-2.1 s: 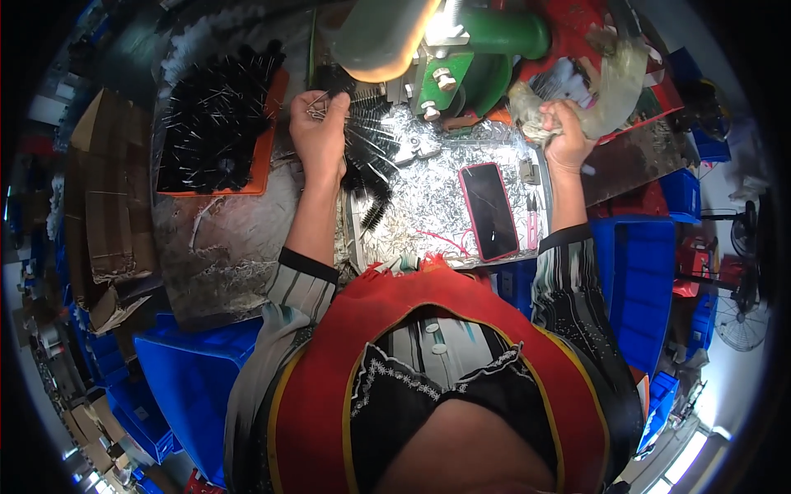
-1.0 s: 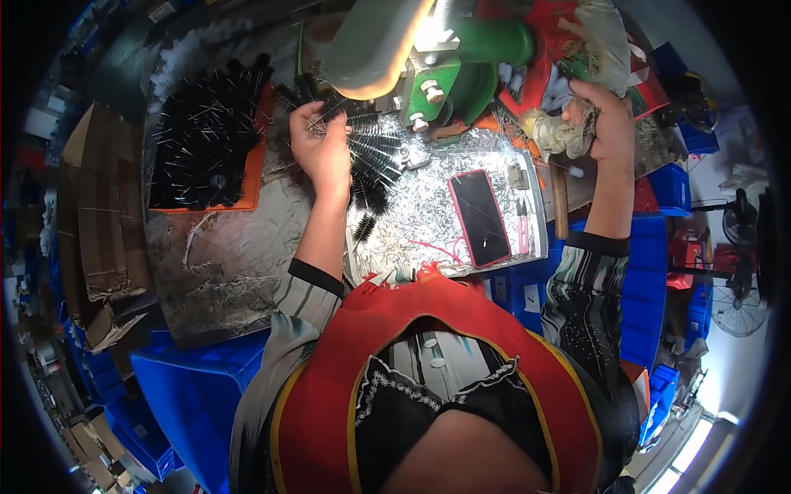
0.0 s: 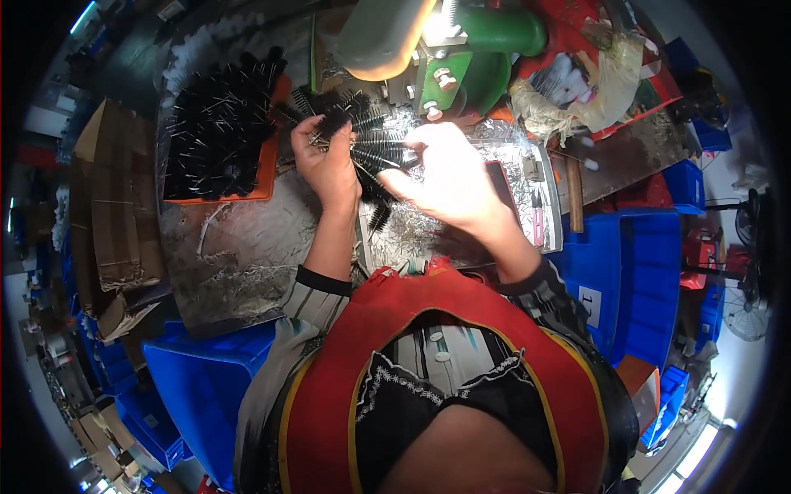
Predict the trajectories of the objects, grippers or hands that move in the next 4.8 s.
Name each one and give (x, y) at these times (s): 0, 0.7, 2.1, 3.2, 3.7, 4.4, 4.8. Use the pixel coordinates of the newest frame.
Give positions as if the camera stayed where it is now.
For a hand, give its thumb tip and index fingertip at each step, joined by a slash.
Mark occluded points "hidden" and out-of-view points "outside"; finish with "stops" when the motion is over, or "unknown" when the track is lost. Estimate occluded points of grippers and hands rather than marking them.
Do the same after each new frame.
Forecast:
bunch of black wire brushes: (358, 142) (342, 157) hidden (223, 396) stops
bunch of black wire brushes: hidden hidden hidden (442, 207) (417, 225) (405, 212) (387, 214)
short black wire brush: hidden hidden (331, 194) (331, 194) (331, 194) (330, 206) (315, 204)
small clump of black brushes: hidden (318, 119) (318, 119) (317, 113) (165, 360) hidden hidden
left hand: (346, 124)/(322, 119) (356, 160)/(333, 145) (214, 294)/(188, 277) (332, 152)/(329, 135) (185, 357)/(167, 342) (331, 180)/(323, 183) (331, 211)/(334, 197)
right hand: (396, 175)/(420, 158) (369, 210)/(374, 206) (369, 222)/(375, 218) (432, 191)/(437, 183) (414, 202)/(416, 198) (402, 209)/(403, 193) (367, 210)/(368, 193)

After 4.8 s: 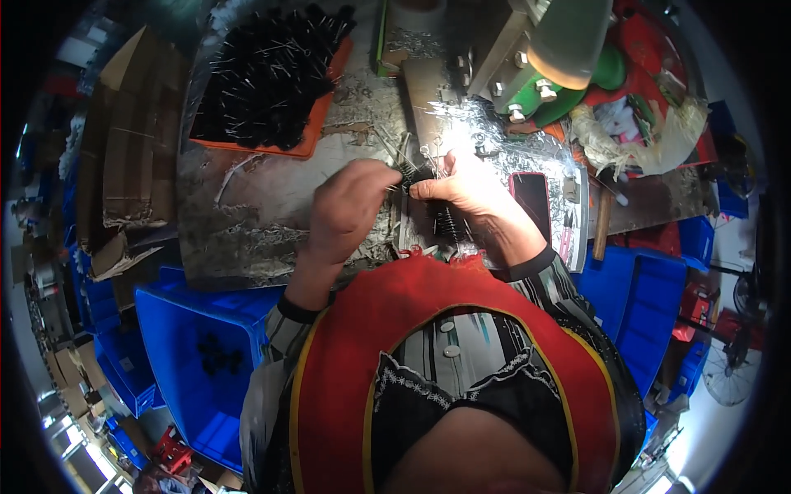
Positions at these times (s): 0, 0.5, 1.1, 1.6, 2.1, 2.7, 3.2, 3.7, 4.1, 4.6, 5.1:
cloth-wrapped press handwheel: (655, 156) (655, 156) (655, 156) (655, 156) (655, 156) (655, 156) (655, 156) (655, 156) (655, 156) (663, 152) (669, 129)
bunch of black wire brushes: (433, 200) (423, 192) (413, 178) (357, 184) (343, 167) (372, 171) (340, 155) (360, 158) (411, 141) (420, 129) (414, 130)
short black wire brush: (357, 174) (338, 167) (307, 156) hidden hidden hidden hidden hidden hidden hidden hidden
left hand: (379, 185)/(388, 171) (382, 194)/(396, 178) (293, 155)/(295, 147) (305, 158)/(318, 156) (322, 168)/(305, 133) (387, 172)/(372, 148) (380, 172)/(365, 146) (360, 145)/(354, 135) (397, 126)/(397, 112) (415, 111)/(417, 101) (414, 106)/(414, 96)
right hand: (415, 192)/(416, 174) (410, 179)/(409, 165) (397, 161)/(404, 147) (362, 175)/(373, 164) (342, 131)/(340, 130) (371, 138)/(360, 119) (321, 163)/(338, 153) (383, 179)/(378, 141) (596, 180)/(606, 176) (627, 131)/(623, 136) (645, 123)/(640, 124)

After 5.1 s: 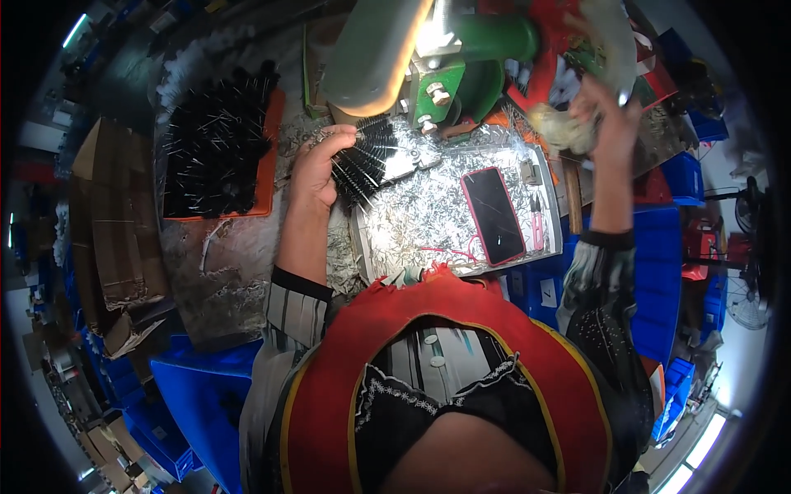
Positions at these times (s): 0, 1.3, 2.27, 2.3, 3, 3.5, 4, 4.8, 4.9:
cloth-wrapped press handwheel: (603, 84) (621, 74) (603, 112) (608, 111) (608, 117) (606, 98) (625, 70) (625, 73) (619, 78)
bunch of black wire brushes: (358, 161) (360, 151) (365, 147) (365, 146) (369, 144) (366, 146) (369, 136) (364, 138) (363, 139)
left hand: (352, 138)/(352, 128) (344, 137)/(338, 125) (352, 128)/(341, 115) (352, 127)/(340, 115) (362, 116)/(351, 106) (361, 119)/(348, 112) (358, 108)/(345, 104) (350, 115)/(338, 111) (345, 119)/(332, 115)
right hand: (587, 86)/(583, 88) (598, 65)/(600, 83) (561, 106)/(564, 103) (565, 104)/(567, 101) (573, 103)/(575, 102) (580, 91)/(581, 102) (599, 56)/(601, 69) (596, 63)/(599, 82) (582, 71)/(583, 85)

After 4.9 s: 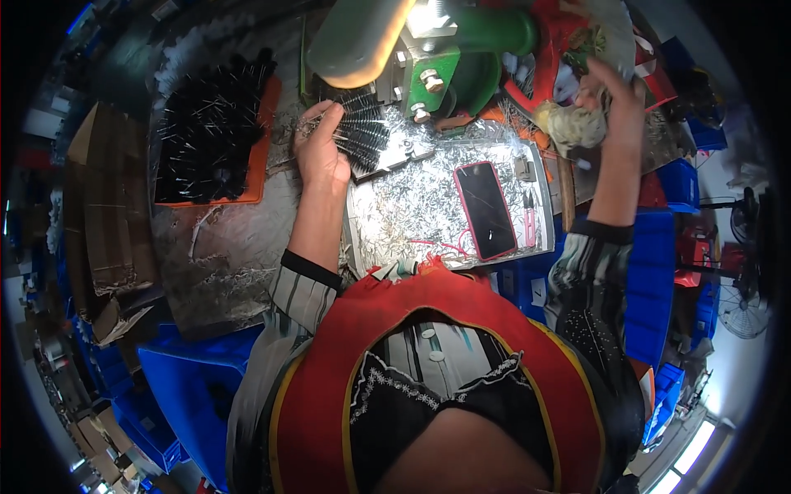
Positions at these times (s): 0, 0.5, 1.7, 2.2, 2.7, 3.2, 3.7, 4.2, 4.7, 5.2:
cloth-wrapped press handwheel: (611, 72) (596, 103) (601, 101) (612, 67) (614, 69) (605, 80) (602, 94) (597, 106) (590, 109) (607, 74)
left hand: (337, 111)/(325, 107) (351, 121)/(338, 108) (344, 115)/(328, 108) (338, 120)/(321, 111) (345, 117)/(329, 104) (344, 114)/(327, 105) (336, 115)/(317, 108) (334, 114)/(314, 110) (361, 120)/(333, 107) (343, 115)/(311, 111)
right hand: (576, 68)/(576, 82) (559, 99)/(559, 106) (565, 94)/(563, 103) (590, 58)/(600, 84) (590, 62)/(597, 86) (580, 73)/(581, 90) (568, 88)/(567, 97) (566, 95)/(566, 101) (553, 100)/(553, 104) (584, 66)/(585, 80)

